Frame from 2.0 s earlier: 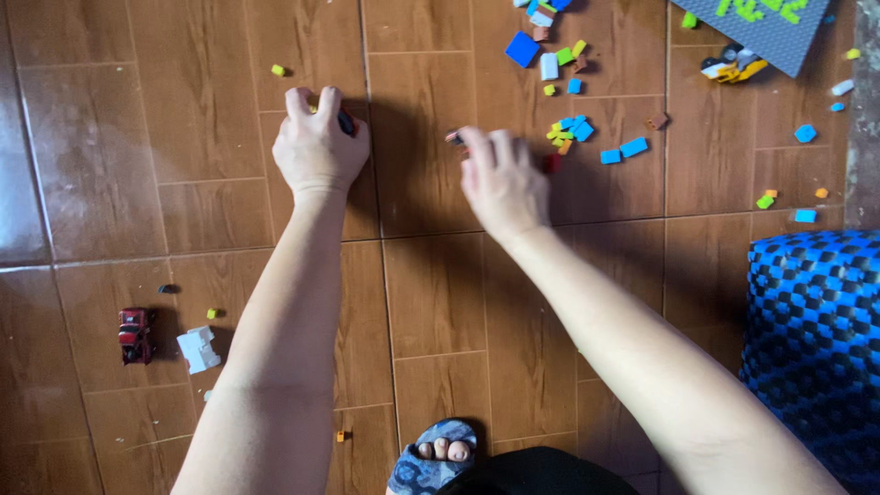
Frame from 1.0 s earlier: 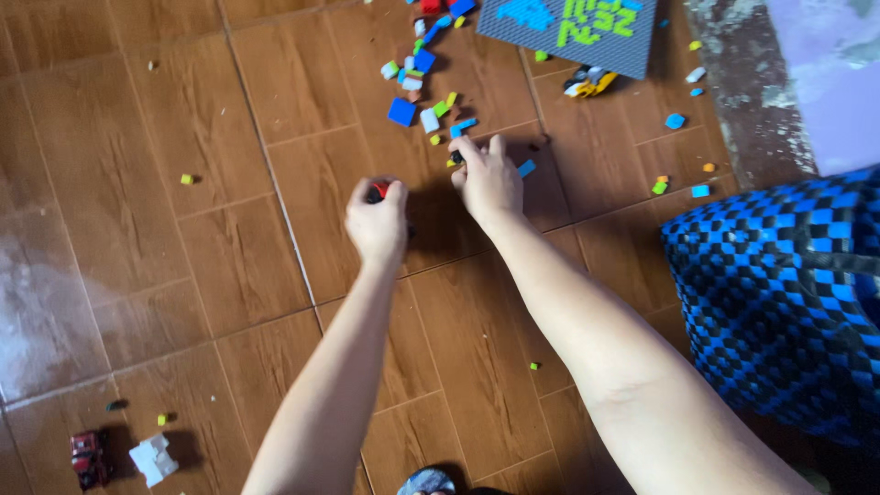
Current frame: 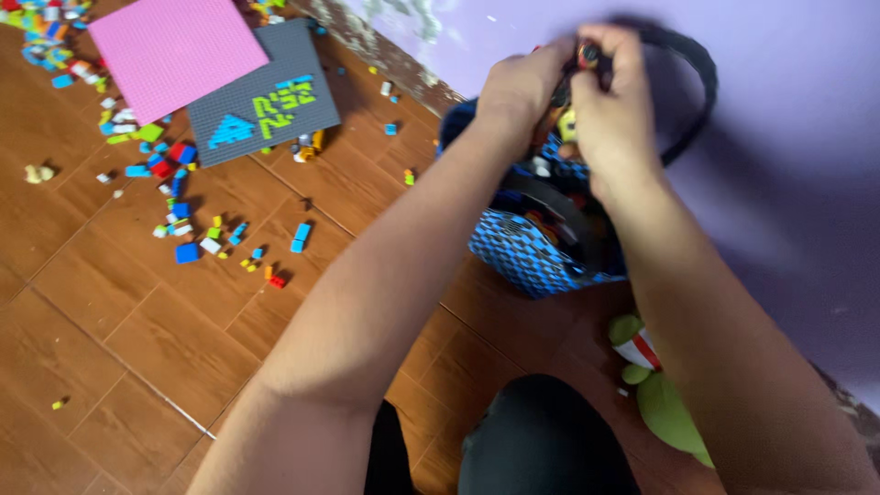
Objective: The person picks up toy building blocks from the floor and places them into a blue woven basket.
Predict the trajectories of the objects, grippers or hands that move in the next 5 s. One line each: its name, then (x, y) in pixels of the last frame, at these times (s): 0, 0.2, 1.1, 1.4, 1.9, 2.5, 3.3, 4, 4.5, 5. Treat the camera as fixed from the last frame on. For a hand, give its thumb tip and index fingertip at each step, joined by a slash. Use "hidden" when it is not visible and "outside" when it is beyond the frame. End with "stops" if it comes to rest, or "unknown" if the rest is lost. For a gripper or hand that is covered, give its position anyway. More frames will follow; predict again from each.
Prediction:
dark red toy truck: (167, 461) (167, 461) (167, 461) (167, 461) outside outside (86, 457) hidden hidden hidden
white block toy: (207, 449) (207, 449) (207, 449) (207, 449) (207, 449) outside (52, 455) hidden hidden (654, 186)
handful of red, black and yellow toy pieces: (557, 96) (544, 127) hidden hidden hidden hidden hidden hidden hidden hidden
handful of dark and yellow toy pieces: (575, 110) (571, 157) hidden hidden hidden hidden hidden hidden hidden hidden
left hand: (567, 41)/(560, 77) (564, 86)/(552, 113) unknown
right hand: (579, 79)/(586, 47) (566, 136)/(569, 105) (503, 99)/(511, 18) (278, 245)/(210, 184) (181, 435)/(83, 436) (188, 471)/(108, 475) (148, 392)/(74, 380) (551, 57)/(497, 65) (764, 86)/(740, 100) (685, 166)/(669, 162)

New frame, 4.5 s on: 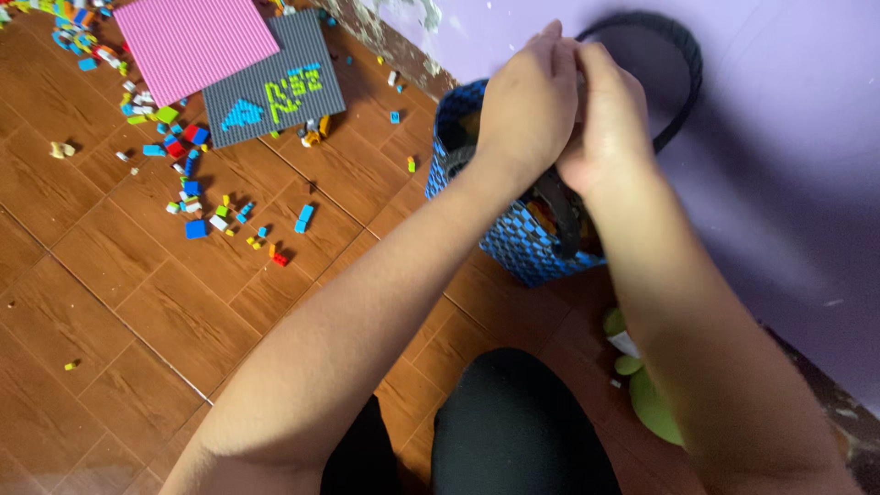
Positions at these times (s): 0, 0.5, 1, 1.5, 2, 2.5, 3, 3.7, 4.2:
blue and black woven basket: (529, 206) (529, 206) (554, 211) (565, 218) (532, 257) (328, 298) (164, 491) outside (173, 463)
left hand: (561, 37)/(555, 26) (572, 84)/(563, 94) (556, 73)/(547, 79) (587, 196)/(610, 100) (570, 197)/(578, 143) (355, 277)/(328, 239) (126, 465)/(83, 489) (121, 490)/outside (216, 413)/(159, 413)
right hand: (577, 45)/(563, 59) (579, 137)/(570, 137) (652, 134)/(665, 96) (622, 129)/(625, 129) (593, 137)/(591, 156) (366, 232)/(392, 241) (121, 466)/(137, 445) outside/(124, 489) (182, 438)/(197, 420)

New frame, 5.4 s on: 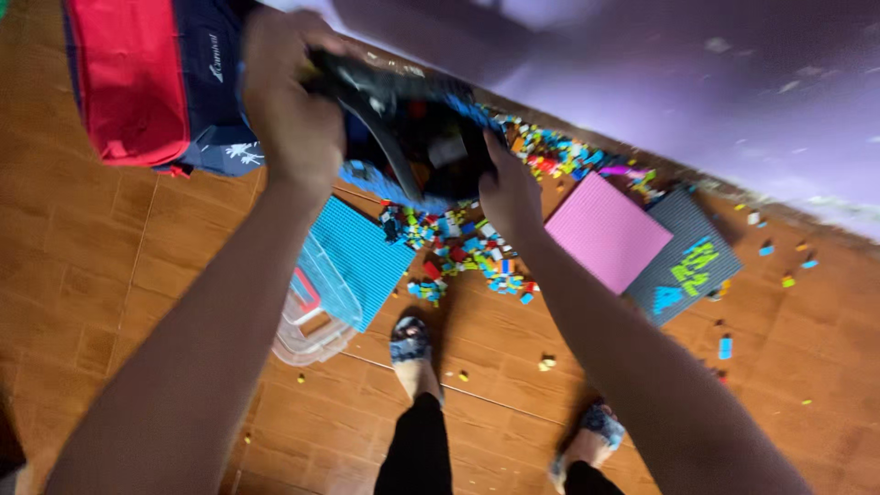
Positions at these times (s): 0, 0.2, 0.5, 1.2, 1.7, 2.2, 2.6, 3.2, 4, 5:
blue and black woven basket: (406, 144) (356, 92) (340, 70) (347, 74) stops
small black and blue toy: (390, 224) (390, 224) (390, 224) (390, 224) (384, 182) (366, 41) hidden hidden hidden hidden
pile of colorful building blocks: (474, 241) (474, 241) (474, 241) (474, 241) (474, 241) (474, 241) (486, 209) (474, 199) (456, 222) (465, 223)
left hand: (317, 80)/(331, 58) (246, 34)/(239, 0) (340, 122)/(320, 95) (303, 148)/(265, 123) (363, 181)/(359, 169) (396, 188)/(373, 166) (446, 184)/(417, 160) (457, 175)/(440, 161) (430, 182)/(413, 152) (464, 279)/(413, 275)
right hand: (489, 176)/(489, 132) (441, 116)/(436, 70) (426, 73)/(418, 33) (372, 254)/(361, 231) (384, 207)/(377, 186) (370, 75)/(357, 48) (548, 148)/(582, 122) (499, 143)/(519, 116) (462, 159)/(465, 137) (487, 292)/(479, 246)

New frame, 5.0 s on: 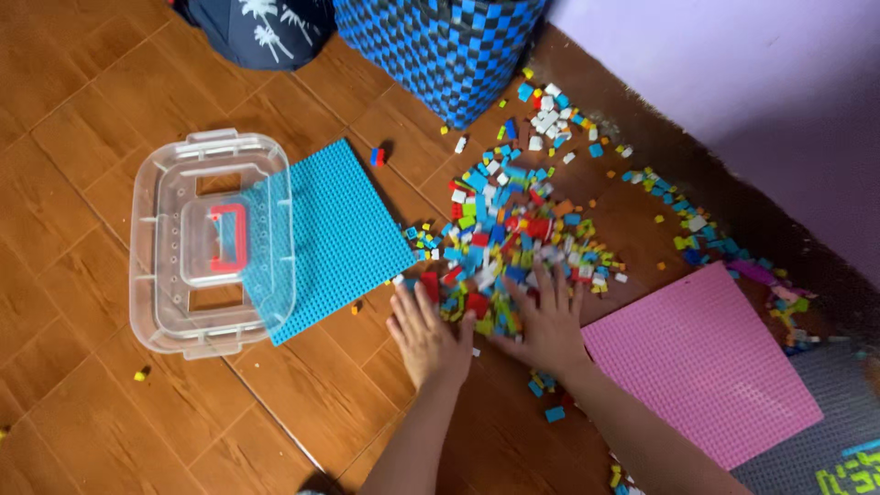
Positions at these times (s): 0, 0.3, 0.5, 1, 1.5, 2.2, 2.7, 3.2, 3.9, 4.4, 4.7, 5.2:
pink baseplate: (704, 366) (704, 366) (704, 366) (704, 347) (726, 304) (711, 190) (679, 187) (641, 161) (568, 107) (575, 164) (551, 132) (672, 117)
gray baseplate with green and blue bricks: (832, 433) (832, 433) (832, 433) (832, 433) (832, 433) outside (827, 298) (713, 271) (686, 259) (689, 311) (757, 267) (627, 256)
turquoise baseplate: (327, 239) (327, 239) (327, 239) (327, 239) (327, 239) (327, 239) (327, 239) (327, 239) (342, 213) (348, 225) (439, 109) (522, 106)
pile of colorful building blocks: (509, 241) (509, 193) (522, 181) (495, 190) stops
left hand: (471, 312)/(412, 284) (489, 269)/(443, 240) (521, 262)/(481, 230) (624, 337)/(605, 280) (625, 275)/(609, 259) (592, 192)/(563, 189) (581, 207)/(561, 193) (570, 201)/(565, 193) (396, 249)/(428, 221) (379, 212)/(407, 187) (447, 56)/(446, 19) (525, 154)/(526, 122)
right hand: (493, 338)/(506, 278) (489, 277)/(496, 230) (526, 256)/(547, 214) (718, 329)/(770, 304) (852, 361)/outside outside (877, 347)/outside (810, 278)/(822, 263) (774, 261)/(798, 234) (775, 316)/(804, 287) (848, 261)/outside (714, 270)/(778, 245)

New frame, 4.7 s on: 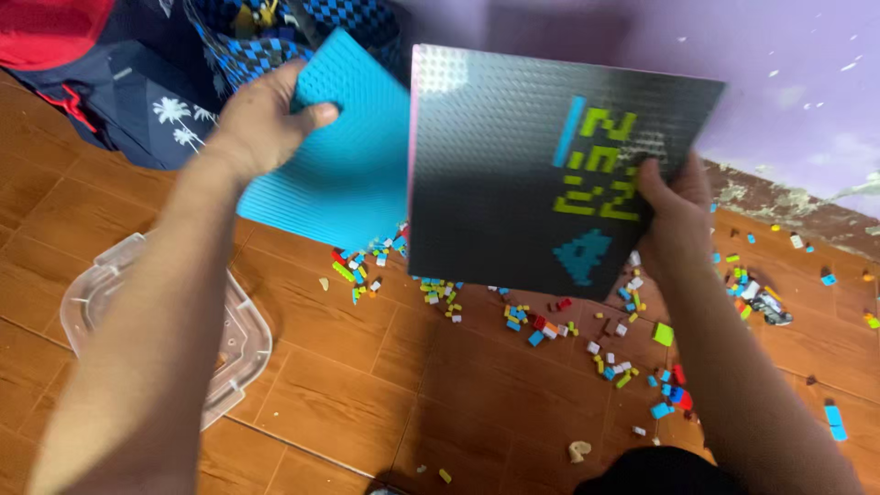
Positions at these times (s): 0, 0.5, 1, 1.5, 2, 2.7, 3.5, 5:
blue and black woven basket: (275, 44) (275, 44) (275, 44) (275, 44) (319, 52) (327, 73) (433, 121) (433, 121)
pink baseplate: (414, 138) (483, 108) (486, 181) hidden hidden hidden hidden hidden
gray baseplate with green and blue bricks: (553, 172) (506, 208) (502, 219) (574, 112) (491, 56) (441, 83) stops
turquoise baseplate: (344, 151) (401, 131) (543, 189) (613, 67) hidden hidden (459, 71) (459, 71)
pile of colorful building blocks: (385, 261) (385, 261) (385, 261) (457, 225) (447, 206) (447, 206) (463, 194) (500, 191)
long purple and pink toy piece: (633, 192) (633, 192) (633, 192) (633, 192) (633, 192) (633, 192) (638, 187) (558, 181)
left hand: (336, 114)/(329, 91) (425, 169)/(419, 147) (443, 212)/(431, 181) (415, 245)/(392, 217) (386, 111)/(369, 94) (404, 92)/(390, 73) (532, 213)/(494, 185) (588, 240)/(560, 211)
right hand: (642, 162)/(651, 132) (583, 205)/(615, 173) (553, 237)/(571, 213) (608, 168)/(645, 149) (517, 75)/(561, 62) (471, 139)/(474, 117) (652, 198)/(663, 185) (792, 225)/(810, 215)

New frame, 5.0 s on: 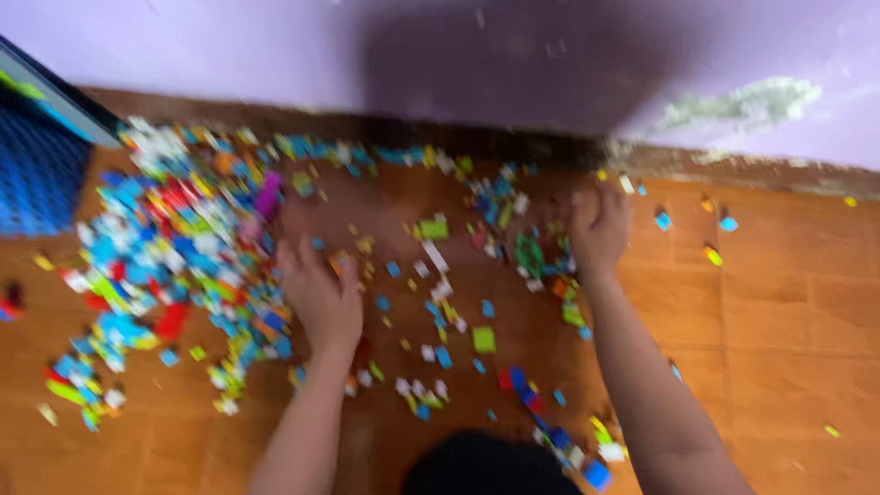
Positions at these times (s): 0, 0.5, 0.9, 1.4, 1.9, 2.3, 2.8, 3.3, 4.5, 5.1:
pile of colorful building blocks: (179, 247) (192, 257) (192, 268) (177, 257) (217, 254) (199, 266) (364, 235) (364, 235) (136, 279) (120, 269)
yellow, white and black toy car: hidden (502, 252) (353, 241) (332, 250) (332, 250) hidden hidden hidden hidden hidden
left hand: (350, 265)/(304, 237) (422, 312)/(377, 276) (469, 408)/(446, 350) (396, 330)/(391, 297) (219, 330)/(172, 348) (258, 317)/(200, 316) (615, 455)/(637, 392) (594, 492)/(617, 486) (322, 371)/(326, 339) (278, 349)/(256, 310)
right hand: (575, 195)/(592, 179) (483, 258)/(502, 226) (343, 244)/(346, 212) (547, 195)/(568, 191) (358, 215)/(379, 187) (432, 240)/(431, 216) (775, 411)/(809, 395) (615, 371)/(651, 332) (247, 292)/(249, 238) (281, 218)/(276, 194)

